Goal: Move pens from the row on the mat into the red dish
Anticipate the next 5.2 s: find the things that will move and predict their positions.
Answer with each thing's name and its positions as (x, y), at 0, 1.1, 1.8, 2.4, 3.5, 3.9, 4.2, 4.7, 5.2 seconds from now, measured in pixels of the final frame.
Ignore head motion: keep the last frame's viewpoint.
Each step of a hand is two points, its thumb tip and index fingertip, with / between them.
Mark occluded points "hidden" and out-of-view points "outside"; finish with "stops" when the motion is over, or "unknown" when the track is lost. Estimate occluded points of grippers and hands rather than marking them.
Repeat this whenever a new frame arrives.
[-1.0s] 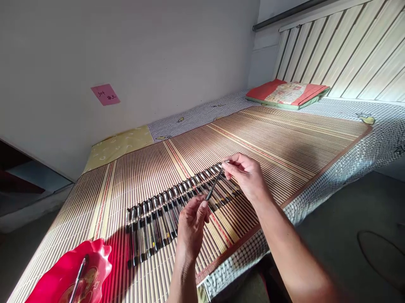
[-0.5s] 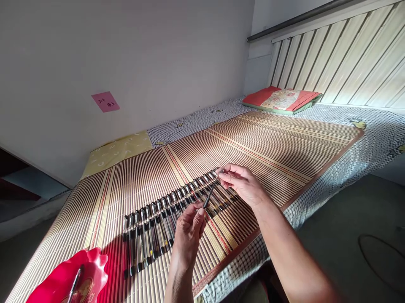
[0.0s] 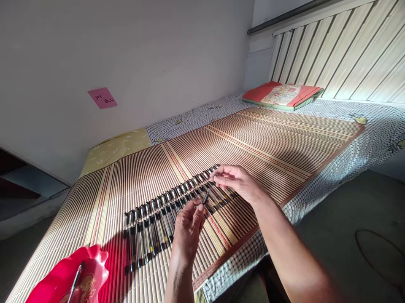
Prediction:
black and clear pen: (207, 195) (198, 192) (201, 192) (201, 192) (203, 194) (203, 192) (202, 191) (190, 193) (192, 189)
left hand: (206, 204)/(207, 204) (193, 203)/(190, 213) (192, 203)/(191, 214) (193, 203)/(191, 217) (201, 202)/(199, 213) (201, 201)/(199, 214) (202, 200)/(201, 211) (191, 198)/(199, 200) (201, 204)/(203, 197)
right hand: (212, 181)/(211, 179) (207, 174)/(209, 173) (213, 176)/(212, 175) (214, 177)/(210, 176) (210, 171)/(210, 177) (213, 169)/(207, 170) (204, 172)/(202, 174) (192, 186)/(195, 189) (190, 189)/(193, 192)

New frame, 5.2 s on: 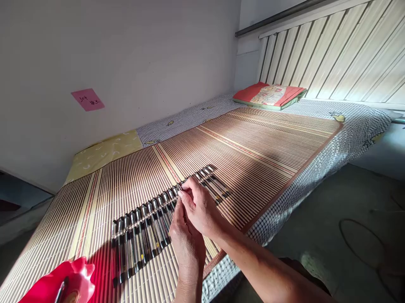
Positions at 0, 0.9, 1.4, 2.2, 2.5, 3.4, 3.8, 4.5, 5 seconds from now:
black and clear pen: (182, 193) (219, 180) (223, 181) stops
right hand: (180, 192)/(182, 195) (220, 173)/(218, 174) (226, 174)/(225, 178) (231, 184)/(231, 186) (233, 183)/(231, 185) (227, 182)/(226, 184) (231, 180)/(227, 183) (236, 183)/(232, 187) (235, 182)/(231, 187)

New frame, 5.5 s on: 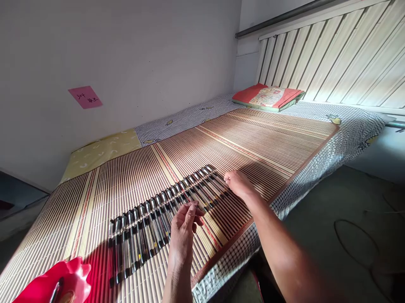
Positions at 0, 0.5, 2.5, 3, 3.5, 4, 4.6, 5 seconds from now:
black and clear pen: (56, 292) (56, 292) (101, 254) (193, 201) (179, 218) (178, 212) stops
pen cap: hidden hidden hidden (192, 183) (244, 154) (212, 164) stops
left hand: (195, 203)/(199, 205) (194, 203)/(199, 205) (112, 250)/(101, 258) (196, 200)/(194, 209) (184, 202)/(186, 204) (183, 200)/(182, 207) (184, 200)/(185, 206) (185, 200)/(187, 205)
right hand: (230, 182)/(227, 186) (234, 183)/(231, 187) (221, 163)/(221, 168) (183, 188)/(193, 196) (243, 149)/(241, 151) (213, 164)/(209, 162) stops

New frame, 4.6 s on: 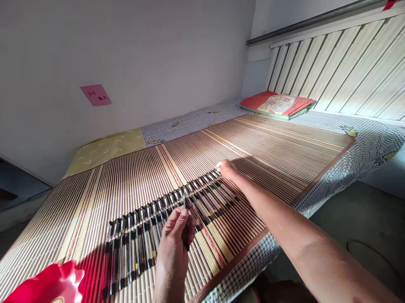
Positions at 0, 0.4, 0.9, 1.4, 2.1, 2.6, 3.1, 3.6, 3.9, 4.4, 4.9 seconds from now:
black and clear pen: (187, 224) (188, 223) (184, 216) (190, 219) (193, 219) (195, 227) (200, 239) (195, 214) (188, 213) (186, 212) (214, 200)
left hand: (189, 208)/(189, 213) (190, 208)/(191, 213) (191, 210)/(188, 213) (194, 209)/(197, 217) (203, 214)/(193, 218) (200, 213)/(197, 225) (203, 217)/(211, 231) (192, 208)/(197, 218) (196, 212)/(192, 222) unknown
right hand: (219, 170)/(215, 170) (220, 171)/(216, 170) (182, 198)/(184, 202) (189, 197)/(190, 199) (190, 200)/(193, 204) (193, 200)/(194, 205) (202, 192)/(201, 196) (211, 180)/(210, 182) (198, 187)/(197, 189) (177, 209)/(181, 215) (206, 191)/(207, 194)

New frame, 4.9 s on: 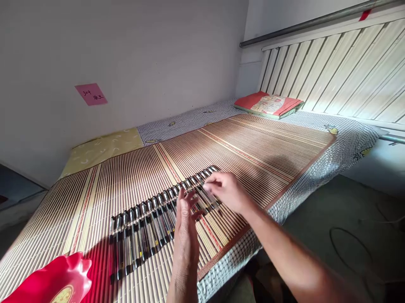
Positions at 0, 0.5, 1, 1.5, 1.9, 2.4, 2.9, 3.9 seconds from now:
black and clear pen: (211, 192) (229, 180) stops
left hand: (173, 198)/(180, 187) (164, 197)/(176, 196) (167, 198)/(178, 198) (166, 198)/(177, 198) (170, 198)/(179, 199) (172, 199)/(180, 198) (173, 200)/(181, 199) (176, 198)/(183, 199)
right hand: (204, 184)/(205, 187) (220, 177)/(223, 178) (220, 173)/(222, 176) (233, 182)/(235, 184) (234, 182)/(233, 184) (232, 183)/(231, 184) (231, 182)/(230, 184) (236, 182)/(235, 184)

